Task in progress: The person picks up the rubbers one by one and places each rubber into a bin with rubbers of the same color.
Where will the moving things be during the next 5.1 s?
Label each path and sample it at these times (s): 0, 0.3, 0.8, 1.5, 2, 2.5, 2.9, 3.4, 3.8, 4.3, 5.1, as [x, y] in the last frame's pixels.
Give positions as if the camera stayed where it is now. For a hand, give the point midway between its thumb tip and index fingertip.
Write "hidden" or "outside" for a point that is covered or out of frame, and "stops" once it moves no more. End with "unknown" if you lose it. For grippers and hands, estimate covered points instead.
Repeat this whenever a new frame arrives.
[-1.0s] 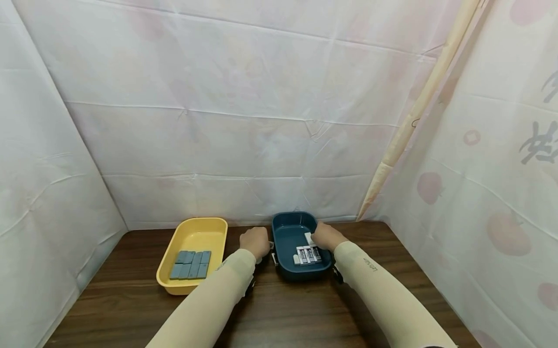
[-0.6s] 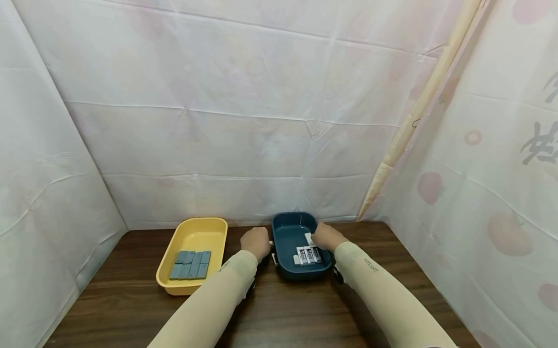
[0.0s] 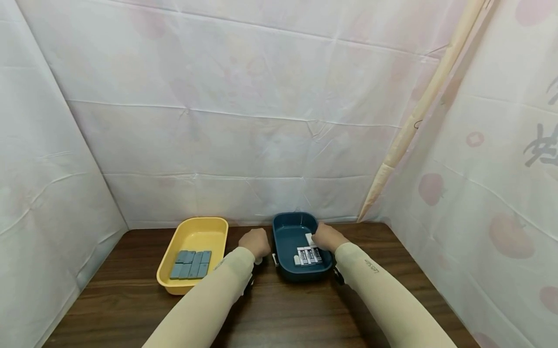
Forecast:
white rubber: [268, 242] [267, 242] [265, 240] [264, 233] [282, 227] [294, 241] [294, 240] [295, 237] [302, 238] stops
left hand: [261, 254] [262, 257] [260, 250] [260, 241] [280, 233] [290, 242] [290, 249] [292, 257] [299, 259] [301, 260] [265, 242]

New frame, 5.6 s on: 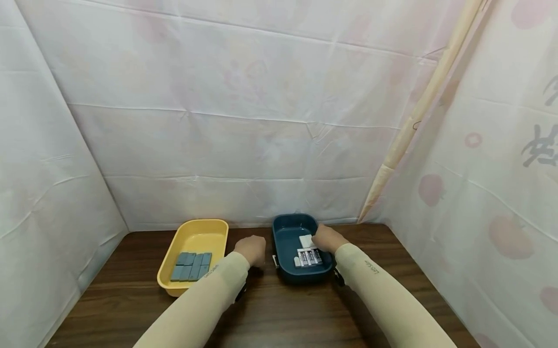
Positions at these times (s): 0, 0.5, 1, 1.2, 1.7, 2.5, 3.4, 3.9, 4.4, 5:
white rubber: [261, 250] [263, 239] [284, 229] [290, 237] hidden hidden [299, 246] stops
left hand: [260, 266] [258, 245] [280, 233] [286, 239] [291, 241] [293, 253] [293, 248] [264, 247] [274, 266] [265, 266]

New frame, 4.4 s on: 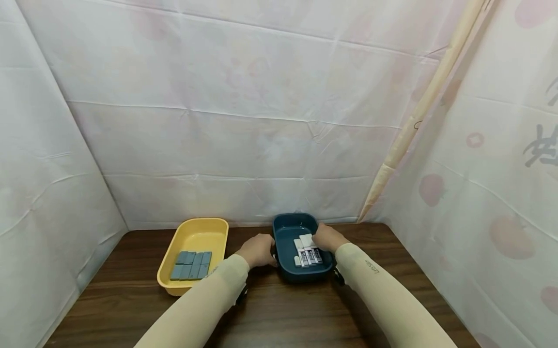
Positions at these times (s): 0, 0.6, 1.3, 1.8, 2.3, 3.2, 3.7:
white rubber with blue sleeve: [276, 258] [268, 260] [266, 241] [286, 237] [294, 249] hidden hidden
left hand: [274, 265] [265, 265] [266, 250] [284, 243] [291, 249] [294, 250] [294, 254]

